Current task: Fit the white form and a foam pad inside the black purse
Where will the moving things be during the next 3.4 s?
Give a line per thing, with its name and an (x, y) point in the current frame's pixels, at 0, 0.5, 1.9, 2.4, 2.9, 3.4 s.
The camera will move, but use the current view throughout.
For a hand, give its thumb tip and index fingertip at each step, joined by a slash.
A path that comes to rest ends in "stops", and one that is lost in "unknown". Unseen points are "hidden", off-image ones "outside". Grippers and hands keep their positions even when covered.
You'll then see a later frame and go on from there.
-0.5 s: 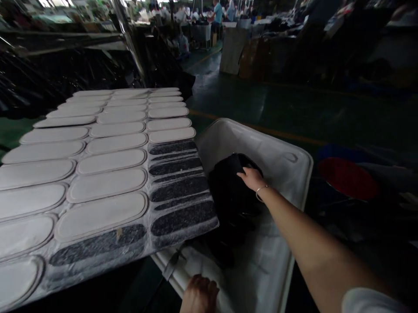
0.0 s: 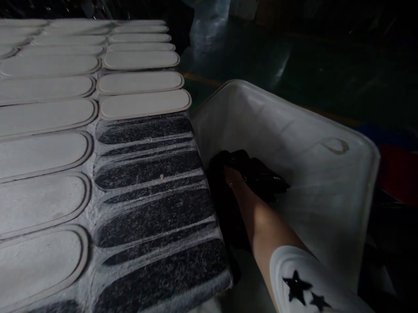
left hand: (231, 296)/(230, 290) outside unknown
right hand: (222, 175)/(225, 170) (247, 188)/(245, 177) unknown

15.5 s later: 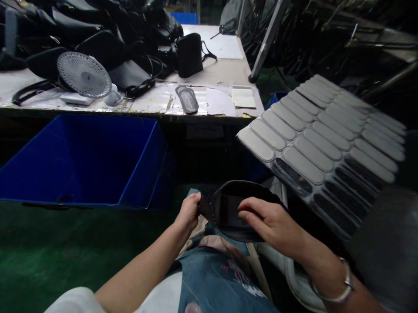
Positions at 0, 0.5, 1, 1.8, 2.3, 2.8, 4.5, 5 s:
black quilted purse with gold charm: (240, 209) (229, 209) stops
white hinged oval form: (232, 211) hidden hidden (219, 207) (218, 210) (221, 210) (224, 206) (224, 207)
left hand: (204, 193)/(203, 199) (199, 195)/(197, 200) (189, 188)/(200, 186) (200, 197)/(202, 188) (199, 198)/(202, 189) (208, 196)/(218, 188) (222, 225)/(227, 227) (220, 227)/(230, 226)
right hand: (246, 212)/(242, 212) (206, 216)/(203, 218) (194, 210)/(194, 215) (253, 195)/(238, 202) unknown

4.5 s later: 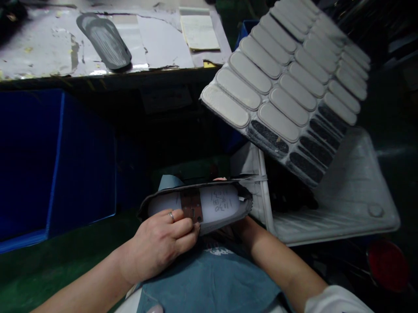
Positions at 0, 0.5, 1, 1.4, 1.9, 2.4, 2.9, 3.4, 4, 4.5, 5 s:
left hand: (191, 236)/(200, 232) (190, 237)/(203, 230) (151, 210)/(146, 191) (158, 225)/(146, 192) (156, 219)/(148, 193) (148, 215)/(150, 197) (149, 218)/(151, 197) (148, 221)/(150, 198) (158, 197)/(164, 188) (159, 197)/(166, 189) (162, 195)/(166, 186)

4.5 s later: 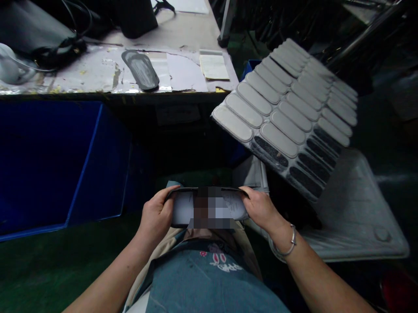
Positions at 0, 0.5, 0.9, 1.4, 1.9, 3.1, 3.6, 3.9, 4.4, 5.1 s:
white hinged oval form: (206, 208) (207, 205) (205, 208) (205, 206) (205, 206) (205, 204) (199, 204) (196, 203) (198, 202) (202, 206)
left hand: (176, 192)/(180, 187) (179, 190)/(180, 185) (179, 194)/(180, 187) (169, 215)/(162, 198) (169, 218)/(162, 195) (157, 221)/(151, 208) unknown
right hand: (244, 193)/(236, 191) (240, 189)/(232, 184) (239, 190)/(232, 183) (245, 204)/(243, 194) (244, 209)/(246, 191) (218, 230)/(210, 221) (183, 230)/(178, 228) (180, 228)/(177, 231) (180, 233)/(181, 232) (243, 198)/(243, 205)

